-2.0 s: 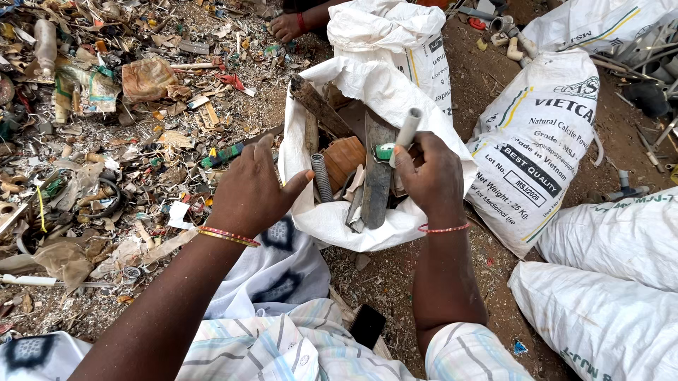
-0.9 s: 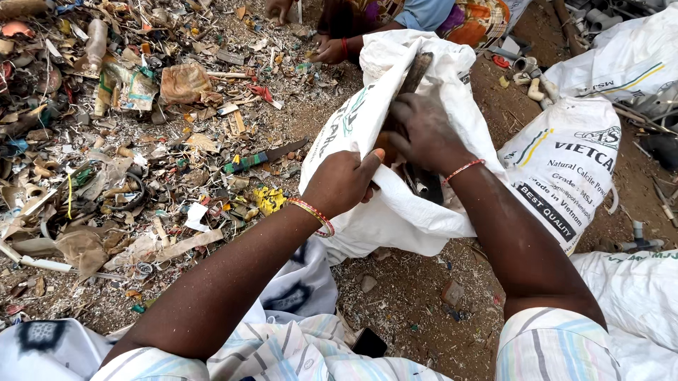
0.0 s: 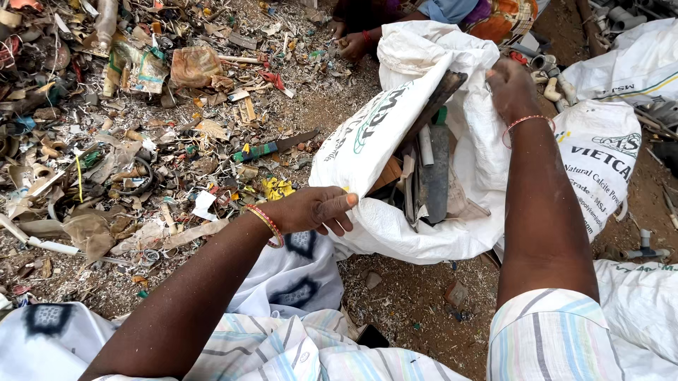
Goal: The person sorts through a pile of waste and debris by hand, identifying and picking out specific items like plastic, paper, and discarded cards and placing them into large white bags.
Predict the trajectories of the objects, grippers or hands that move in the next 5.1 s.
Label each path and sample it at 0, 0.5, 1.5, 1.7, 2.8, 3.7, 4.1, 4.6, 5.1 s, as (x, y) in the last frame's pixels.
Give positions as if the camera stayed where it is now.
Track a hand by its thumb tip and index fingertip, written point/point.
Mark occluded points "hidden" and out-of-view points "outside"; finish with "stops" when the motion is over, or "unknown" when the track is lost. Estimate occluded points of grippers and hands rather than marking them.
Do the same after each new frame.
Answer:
white woven sack with green globe logo: (408, 169) (413, 172) (421, 167) (451, 141) (464, 148) stops
flat beige strip: (198, 232) (198, 232) (198, 232) (198, 232) (198, 232) (198, 232) (239, 227) (230, 230) (220, 234)
left hand: (355, 198)/(351, 216) (385, 230)/(372, 247) (394, 164)/(388, 197) (432, 94)/(433, 128) (291, 151)/(291, 172) (177, 219)/(182, 215) (185, 220)/(190, 218) (199, 223)/(199, 219) (216, 222)/(209, 222)
right hand: (489, 72)/(495, 66) (481, 111)/(473, 100) (490, 210)/(473, 202) (553, 144)/(545, 141) (547, 251)/(575, 237) (221, 247)/(192, 230) (256, 180)/(254, 176) (239, 219)/(210, 215) (238, 194)/(237, 187)

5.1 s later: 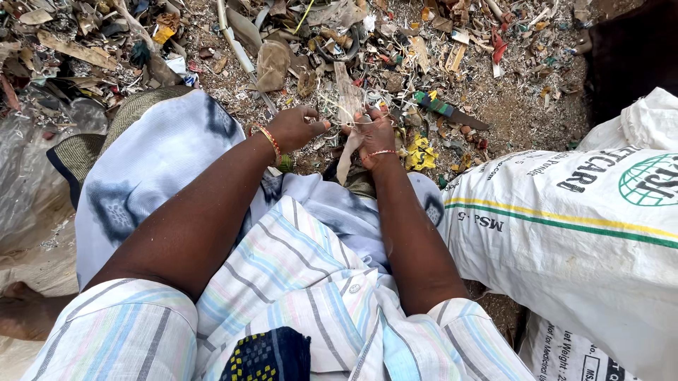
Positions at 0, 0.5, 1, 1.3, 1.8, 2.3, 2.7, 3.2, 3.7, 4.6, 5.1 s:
flat beige strip: (350, 150) (357, 163) (325, 168) (326, 162) (315, 123) (313, 85) (316, 80) (301, 87) (300, 98) (284, 77) (261, 71)
crumpled yellow wrapper: (421, 153) (421, 153) (421, 153) (421, 153) (421, 153) (414, 149) (404, 146) (390, 140) (373, 134) (308, 106) (295, 101)
small yellow plastic cap: hidden hidden hidden hidden hidden hidden (384, 124) (362, 119) (401, 125) (384, 123) (383, 128)
left hand: (327, 126)/(314, 117) (297, 83)/(287, 103) (336, 148)/(332, 154) (330, 164)/(328, 152) (316, 106)/(314, 111) (307, 106)/(299, 97) (311, 102)/(303, 97) (307, 101)/(296, 94) (309, 113)/(305, 105) (297, 99)/(288, 88) (285, 96)/(272, 86)
right hand: (356, 113)/(357, 104) (377, 115)/(379, 111) (355, 119)/(359, 111) (356, 119)/(366, 109) (324, 134)/(320, 122) (423, 131)/(445, 132) (374, 128)/(402, 120) (346, 124)/(355, 104) (383, 124)/(391, 112) (389, 112)/(387, 111) (336, 129)/(327, 85)

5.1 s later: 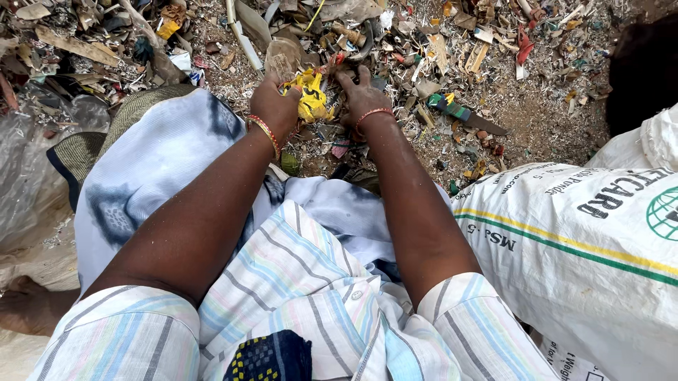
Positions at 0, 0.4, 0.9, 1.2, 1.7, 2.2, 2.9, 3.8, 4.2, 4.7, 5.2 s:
flat beige strip: (279, 69) (313, 84) hidden hidden hidden hidden hidden hidden hidden hidden hidden
crumpled yellow wrapper: (310, 96) (330, 116) (328, 136) (335, 115) (328, 112) (328, 115) (331, 116) (348, 135) (374, 111) hidden hidden
small yellow plastic cap: (399, 126) (397, 131) (342, 143) hidden hidden hidden hidden (375, 124) (451, 148) outside hidden
thin tan stick: hidden hidden hidden hidden hidden hidden hidden (408, 125) (494, 158) outside hidden
left hand: (300, 89)/(286, 79) (320, 105)/(315, 97) (344, 122)/(342, 111) (327, 95)/(321, 78) (309, 92)/(311, 69) (312, 94)/(313, 73) (313, 100)/(309, 79) (335, 115)/(345, 97) (314, 61)/(317, 33) unknown
right hand: (350, 125)/(343, 78) (393, 113)/(395, 100) (326, 148)/(344, 88) (385, 116)/(392, 105) (387, 120)/(400, 117) (367, 136)/(391, 104) (389, 116)/(389, 110) (390, 110)/(382, 100) (465, 138)/(461, 123) outside (575, 171)/(578, 166)

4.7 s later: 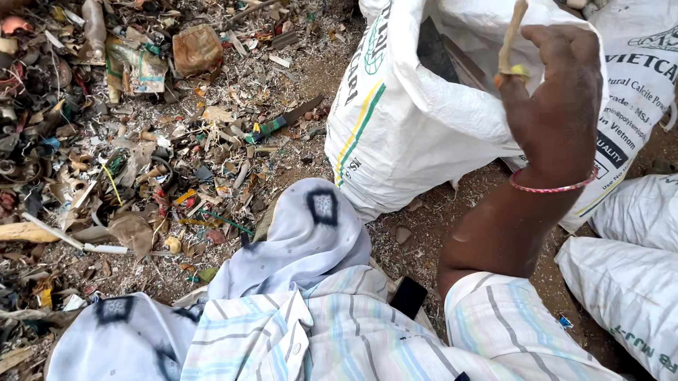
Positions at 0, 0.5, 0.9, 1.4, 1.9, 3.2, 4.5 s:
thin green strip: (230, 223) (230, 223) (230, 223) (230, 223) (230, 223) hidden (235, 192)
right hand: (512, 65)/(531, 31) (264, 134)/(256, 133) (254, 192)/(252, 184) (247, 187)/(254, 184) (184, 225)/(171, 210) (225, 229)/(217, 229) (217, 225)/(206, 222)

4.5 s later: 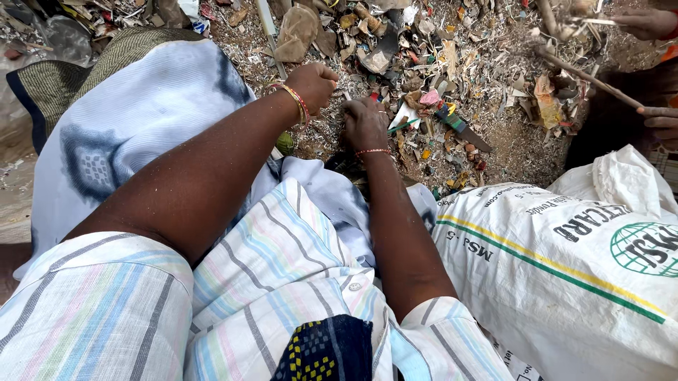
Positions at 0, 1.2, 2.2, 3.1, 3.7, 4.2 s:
orange and green card with white back: (405, 116) (405, 116) hidden (350, 106) (358, 104) (365, 103)
thin green strip: (400, 126) hidden hidden hidden (325, 144) (325, 144)
left hand: (335, 84)/(337, 82) (336, 75)/(338, 75) (345, 77)/(340, 94) (339, 71)/(336, 86) (338, 69)/(333, 86) (336, 74)/(334, 85)
right hand: (350, 118)/(348, 105) (354, 113)/(352, 109) (349, 121)/(379, 91) (347, 117)/(364, 84) (365, 115)/(381, 103) (381, 104)/(378, 100)

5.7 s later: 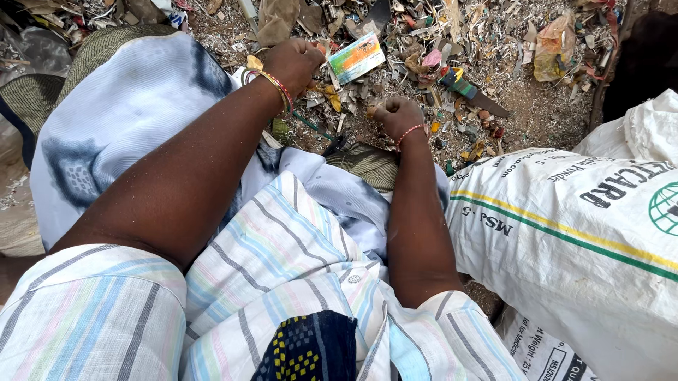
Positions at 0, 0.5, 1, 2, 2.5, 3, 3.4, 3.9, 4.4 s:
orange and green card with white back: (356, 59) (355, 56) (339, 62) (329, 63) (348, 65) stops
left hand: (322, 53)/(319, 63) (330, 67)/(330, 88) (322, 65)/(319, 84) (324, 69)/(323, 89) (319, 50)/(318, 58) (316, 58)/(317, 64) (319, 57)/(319, 69) (328, 59)/(324, 85) (318, 56)/(318, 77)
right hand: (373, 113)/(382, 114) (355, 99)/(355, 92) (331, 105)/(338, 86) (340, 103)/(342, 95) (379, 115)/(375, 102) (351, 101)/(352, 100) (337, 114)/(340, 105) (355, 93)/(354, 84) (351, 91)/(355, 73)

